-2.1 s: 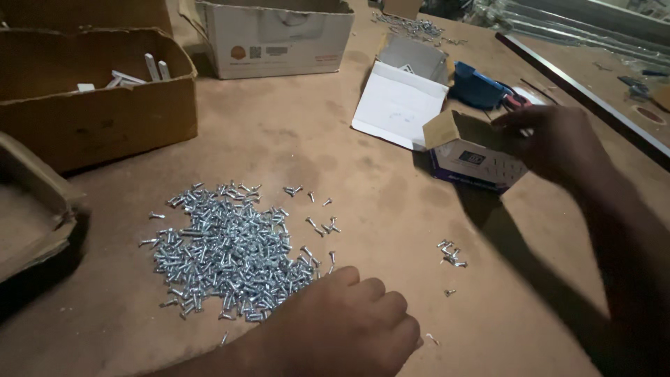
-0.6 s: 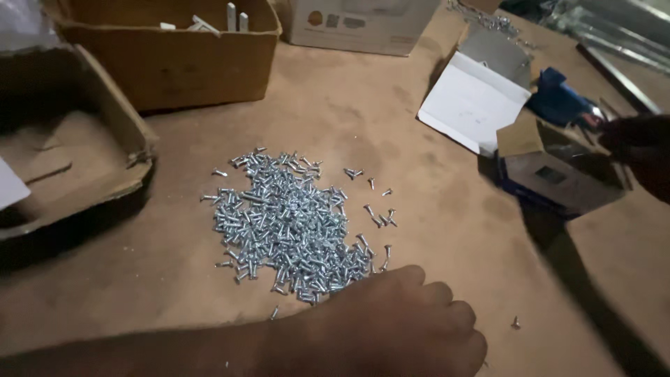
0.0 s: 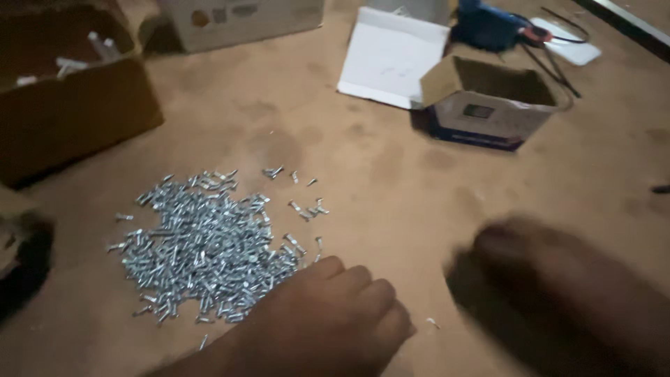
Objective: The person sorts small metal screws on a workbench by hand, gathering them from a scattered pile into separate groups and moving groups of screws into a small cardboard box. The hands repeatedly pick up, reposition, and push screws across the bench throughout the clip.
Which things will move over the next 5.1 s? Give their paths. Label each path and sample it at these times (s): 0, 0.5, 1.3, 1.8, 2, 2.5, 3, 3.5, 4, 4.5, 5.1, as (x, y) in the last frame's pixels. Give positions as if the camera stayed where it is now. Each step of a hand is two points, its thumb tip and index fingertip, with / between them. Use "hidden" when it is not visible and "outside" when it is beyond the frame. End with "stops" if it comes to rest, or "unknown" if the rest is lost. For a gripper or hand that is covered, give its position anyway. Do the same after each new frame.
small cardboard box with purple trim: (488, 104) (489, 103) (542, 222) (530, 233) (529, 238) (483, 231) (491, 216) stops
left hand: (395, 344)/(375, 332) (393, 319)/(365, 311) (388, 313)/(359, 305) (384, 318)/(361, 309) (387, 318)/(361, 308) (377, 324)/(363, 316) (279, 185)/(271, 175) (166, 181)/(173, 169) (323, 194)/(318, 160) (286, 214)/(289, 191) (308, 256)/(313, 251)
right hand: (484, 258)/(477, 242) (513, 139)/(506, 100) (497, 274)/(475, 255) (488, 281)/(465, 251) (490, 283)/(467, 248) (508, 245)/(500, 202) (425, 288)/(398, 237) (358, 313)/(328, 293) (395, 269)/(371, 215) (389, 302)/(379, 265) (446, 335)/(424, 308)

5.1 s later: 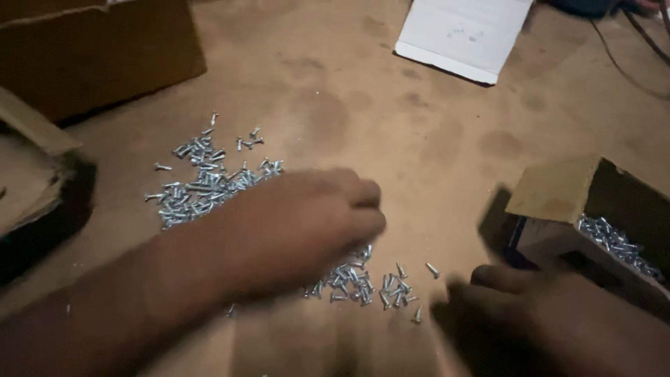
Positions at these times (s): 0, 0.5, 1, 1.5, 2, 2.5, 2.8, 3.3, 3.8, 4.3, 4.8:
left hand: (352, 243)/(358, 237) (313, 222)/(320, 218) (384, 308)/(407, 301) (382, 235)/(362, 213) (344, 165)/(359, 167) (361, 304)/(374, 302) (375, 242)/(367, 236) (401, 312)/(402, 302) (356, 194)/(336, 182) (376, 263)/(358, 248) (400, 209)/(378, 212)
right hand: (487, 342)/(463, 307) (489, 331)/(458, 271) (479, 328)/(441, 257) (455, 303)/(478, 300) (488, 271)/(476, 260) (488, 252)/(485, 245) (443, 289)/(443, 285) (548, 200)/(507, 235) (409, 306)/(392, 275) (501, 216)/(497, 241) (437, 265)/(440, 261)

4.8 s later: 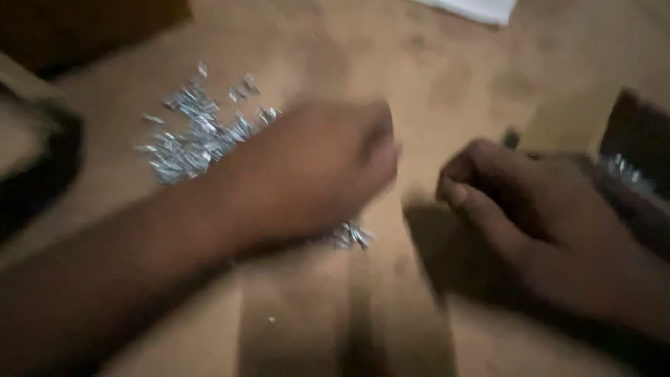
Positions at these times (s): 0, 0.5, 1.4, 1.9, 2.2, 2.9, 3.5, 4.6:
left hand: (409, 140)/(386, 148) (362, 196)/(338, 194) (355, 119)/(343, 153) (359, 151)/(344, 150) (347, 244)/(344, 211) (363, 213)/(353, 227) outside (165, 31)/(162, 24)
right hand: (446, 201)/(449, 199) (375, 283)/(353, 234) (460, 194)/(450, 223) (385, 288)/(355, 253) (411, 230)/(414, 233) outside/(622, 116) outside (464, 155)/(457, 115)

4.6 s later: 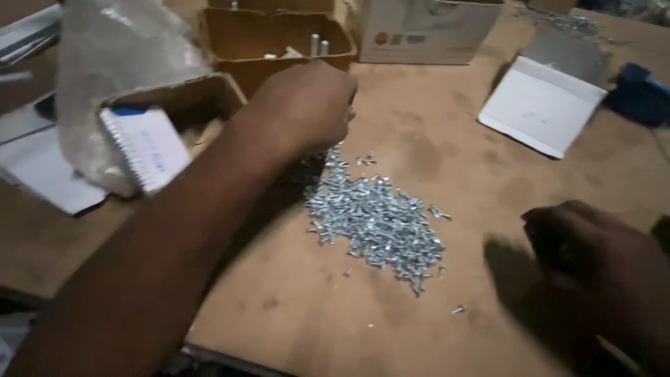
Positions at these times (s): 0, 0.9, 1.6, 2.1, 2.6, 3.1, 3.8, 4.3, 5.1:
left hand: (342, 118)/(338, 113) (386, 209)/(395, 209) (375, 191)/(384, 179) (404, 126)/(403, 143) (436, 236)/(431, 218) (387, 118)/(389, 131) (431, 203)/(422, 196) (432, 243)/(423, 236) (419, 133)/(415, 156)
right hand: (534, 253)/(531, 220) (557, 216)/(540, 183) (487, 259)/(477, 241) (473, 230)/(461, 224) (577, 188)/(554, 188) (447, 246)/(442, 239) (446, 264)/(443, 259) (593, 164)/(570, 187) (465, 255)/(464, 256)

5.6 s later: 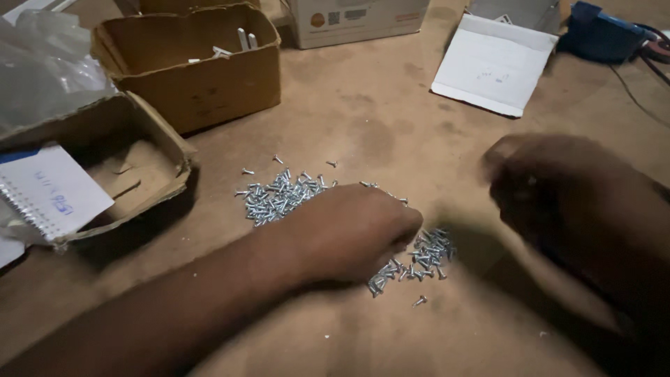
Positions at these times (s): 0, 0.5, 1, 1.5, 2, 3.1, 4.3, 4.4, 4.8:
left hand: (401, 245)/(396, 243) (374, 139)/(378, 157) (386, 218)/(393, 206) (400, 188)/(399, 186) (387, 225)/(380, 211) (382, 216)/(377, 212) (389, 185)/(385, 184) (377, 145)/(376, 163) (400, 216)/(390, 204)
right hand: (501, 156)/(484, 179) (467, 189)/(458, 196) (419, 241)/(422, 232) (443, 216)/(429, 216) (444, 243)/(439, 226) (461, 230)/(463, 222) (460, 214)/(459, 211) (448, 233)/(448, 224) (460, 207)/(461, 201)

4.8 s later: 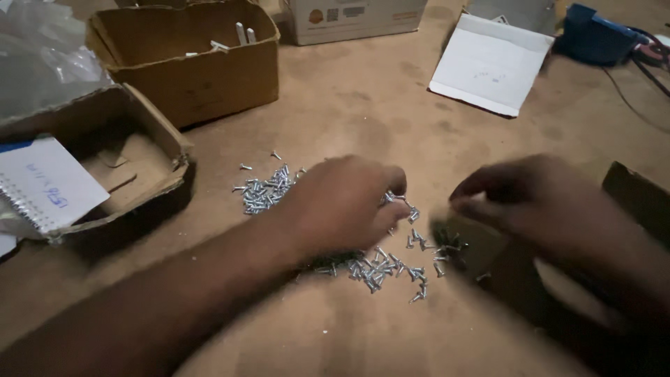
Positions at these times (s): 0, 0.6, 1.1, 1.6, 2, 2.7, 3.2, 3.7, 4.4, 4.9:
left hand: (398, 212)/(389, 201) (391, 187)/(387, 176) (380, 229)/(379, 226) (371, 158)/(348, 166) (364, 225)/(362, 212) (381, 135)/(373, 160) (362, 121)/(358, 146) (391, 238)/(398, 210) (394, 171)/(401, 161) (412, 197)/(402, 187)
right hand: (458, 204)/(458, 198) (430, 213)/(425, 212) (440, 218)/(449, 201) (489, 170)/(478, 195) (414, 202)/(424, 198) (449, 182)/(454, 176) (447, 203)/(446, 194) (502, 174)/(492, 188) (490, 165)/(496, 203) (450, 203)/(454, 203)

